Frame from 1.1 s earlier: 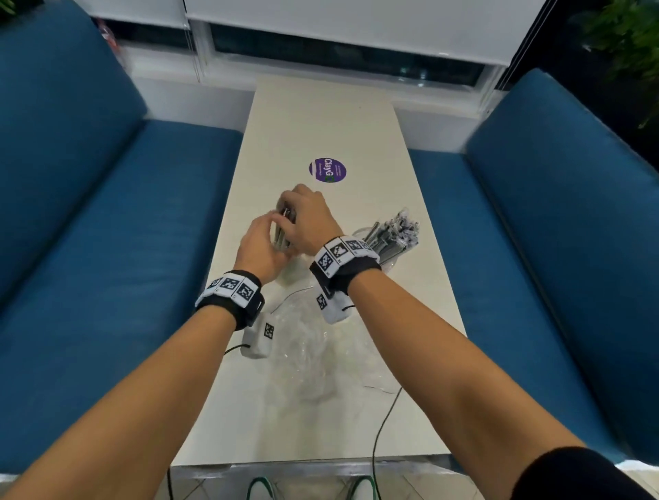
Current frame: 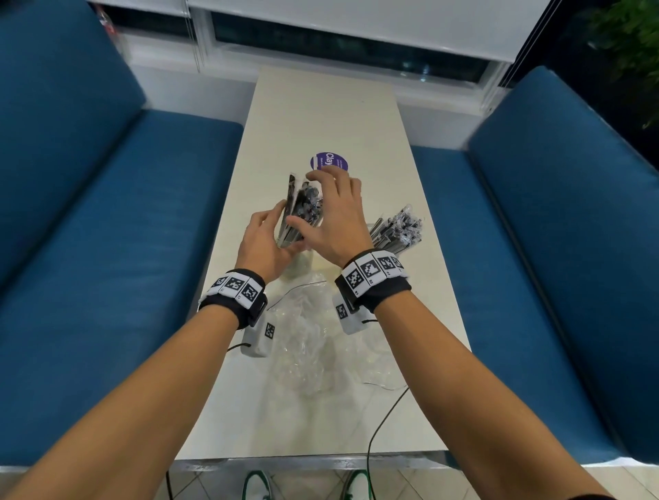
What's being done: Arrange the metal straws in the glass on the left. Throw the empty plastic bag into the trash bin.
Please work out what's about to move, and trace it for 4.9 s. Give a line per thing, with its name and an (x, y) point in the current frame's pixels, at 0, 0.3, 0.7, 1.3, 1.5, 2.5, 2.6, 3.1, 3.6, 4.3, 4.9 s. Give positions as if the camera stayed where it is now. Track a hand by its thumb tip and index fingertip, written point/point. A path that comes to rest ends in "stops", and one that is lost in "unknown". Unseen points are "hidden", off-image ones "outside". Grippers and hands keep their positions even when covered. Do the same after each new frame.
bundle of metal straws: (300, 213) (300, 214) (299, 221) (295, 219) (294, 220) (299, 230) stops
clear plastic bag: (317, 342) (317, 342) (317, 342) (317, 342) (317, 342) (317, 342) (317, 342) (379, 330) (350, 333) (304, 329) (135, 407)
left hand: (303, 238)/(280, 201) (301, 241)/(288, 209) (306, 240)/(288, 210) (309, 239)/(279, 206) (311, 239)/(274, 205) (298, 277)/(290, 280) (309, 294)/(301, 295) (371, 297)/(371, 283) (333, 356)/(313, 310) (296, 290)/(330, 301) (139, 395)/(121, 393)
right hand: (291, 217)/(310, 181) (297, 205)/(311, 194) (311, 179)/(302, 181) (313, 186)/(302, 171) (313, 191)/(302, 180) (358, 362)/(367, 313) (356, 382)/(363, 332) (372, 322)/(388, 275) (386, 326)/(390, 319) (314, 322)/(310, 304) (293, 470)/(286, 473)

